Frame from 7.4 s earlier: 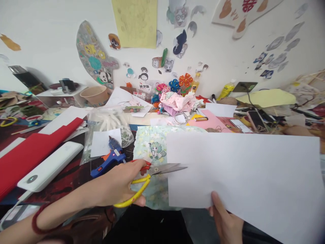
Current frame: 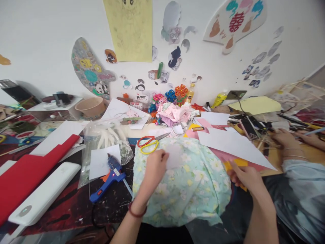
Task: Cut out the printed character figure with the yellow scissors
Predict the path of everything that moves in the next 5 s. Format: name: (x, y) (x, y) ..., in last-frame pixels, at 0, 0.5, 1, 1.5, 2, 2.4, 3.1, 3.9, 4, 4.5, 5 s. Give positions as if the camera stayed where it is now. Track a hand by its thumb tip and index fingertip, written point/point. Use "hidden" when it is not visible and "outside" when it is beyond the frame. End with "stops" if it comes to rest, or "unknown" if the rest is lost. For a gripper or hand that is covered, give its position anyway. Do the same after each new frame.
small white paper square: (173, 156) (145, 170) (146, 170) (142, 167) (159, 169) (157, 170) (158, 170) (161, 169) stops
printed green character cutout: hidden (157, 165) (158, 165) (160, 163) (165, 163) (157, 169) (158, 169) (162, 169) stops
left hand: (170, 158)/(166, 158) (137, 168)/(137, 177) (136, 169)/(136, 177) (135, 170)/(136, 179) (150, 169)/(150, 176) (148, 172)/(147, 175) (149, 171)/(149, 175) (149, 164)/(148, 158) (150, 163)/(150, 160) (151, 161)/(151, 164) (152, 160)/(152, 164)
right hand: (226, 161)/(232, 176) (161, 168)/(164, 169) (163, 166)/(165, 169) (164, 160)/(167, 166) (169, 165)/(171, 174) (161, 169)/(167, 182) (165, 166)/(166, 171) (169, 166)/(171, 178) (169, 167)/(172, 178) (168, 168)/(174, 182) (169, 167)/(174, 182)

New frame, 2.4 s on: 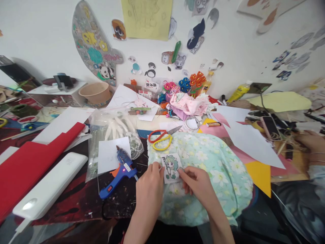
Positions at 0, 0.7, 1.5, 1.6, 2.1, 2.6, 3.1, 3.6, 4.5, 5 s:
small white paper square: (172, 167) (173, 168) (182, 169) (182, 170) (181, 172) (182, 171) (182, 172) (181, 174) stops
printed green character cutout: (171, 167) (173, 167) (186, 173) (186, 174) (187, 176) (187, 175) (186, 176) (186, 178) stops
left hand: (161, 169)/(160, 173) (163, 168)/(163, 172) (168, 163)/(166, 156) (169, 163)/(168, 158) (170, 160)/(169, 163) (171, 158)/(170, 162) (172, 159)/(170, 162) stops
right hand: (178, 168)/(184, 182) (182, 165)/(182, 170) (191, 167)/(192, 180) (191, 168)/(193, 181) (191, 169)/(197, 185) (191, 169)/(198, 186) (192, 169)/(198, 187) (192, 171)/(198, 189) (195, 171)/(196, 189) (187, 177)/(189, 184)

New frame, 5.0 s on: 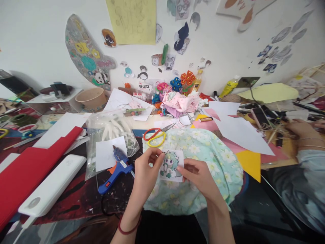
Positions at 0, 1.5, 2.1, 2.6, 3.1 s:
small white paper square: (172, 166) (172, 168) (172, 169) (174, 166) (172, 159)
printed green character cutout: (171, 165) (171, 167) (172, 168) (174, 165) (172, 157)
left hand: (163, 153)/(162, 156) (164, 156)/(164, 157) (168, 155)/(167, 161) (173, 160)/(170, 166) (173, 148)/(172, 156)

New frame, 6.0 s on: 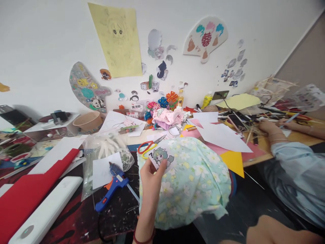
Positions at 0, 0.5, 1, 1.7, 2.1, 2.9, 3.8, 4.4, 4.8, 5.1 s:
small white paper square: (161, 159) (164, 160) (161, 165) (166, 166) (167, 154) (165, 155) (164, 152) (161, 150) stops
printed green character cutout: (161, 158) (164, 160) (161, 164) (166, 165) (167, 153) (164, 154) (163, 151) (160, 149) stops
left hand: (167, 159)/(162, 154) (169, 163)/(164, 156) (160, 164)/(163, 164) (164, 162)/(162, 172) (163, 155)/(164, 165) (161, 155)/(164, 158) (157, 155)/(159, 155) (150, 157)/(154, 156) (150, 169)/(154, 167) (151, 173)/(156, 173)

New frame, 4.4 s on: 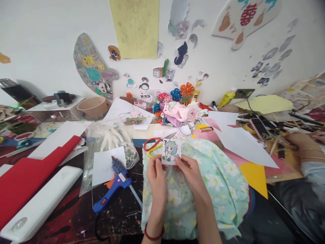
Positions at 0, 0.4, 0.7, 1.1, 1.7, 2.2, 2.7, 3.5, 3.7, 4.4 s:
scissors with yellow and red handles: (158, 143) (158, 143) (158, 143) (158, 143) (158, 143) (158, 143) (158, 143) (163, 143) (158, 138) (152, 132)
small white paper square: (171, 152) (170, 152) (170, 153) (170, 147) (161, 168) (165, 171) (170, 171) (187, 152) (187, 153) (193, 152)
printed green character cutout: (171, 150) (170, 151) (170, 152) (169, 147) (161, 167) (165, 170) (170, 169) (186, 152) (186, 153) (193, 151)
left hand: (158, 158)/(163, 158) (157, 173)/(162, 171) (158, 178)/(163, 179) (167, 176)/(161, 167) (163, 172)/(159, 171) (164, 166)/(163, 172) (166, 164)/(163, 175) (162, 145)/(158, 139) (155, 141)/(152, 136) (155, 152)/(152, 146)
right hand: (175, 157)/(174, 165) (172, 161)/(174, 166) (172, 162)/(173, 166) (172, 157)/(170, 152) (169, 170)/(169, 172) (169, 174)/(176, 183) (172, 169)/(173, 176) (190, 154)/(187, 151) (190, 155)/(186, 152) (195, 155)/(191, 152)

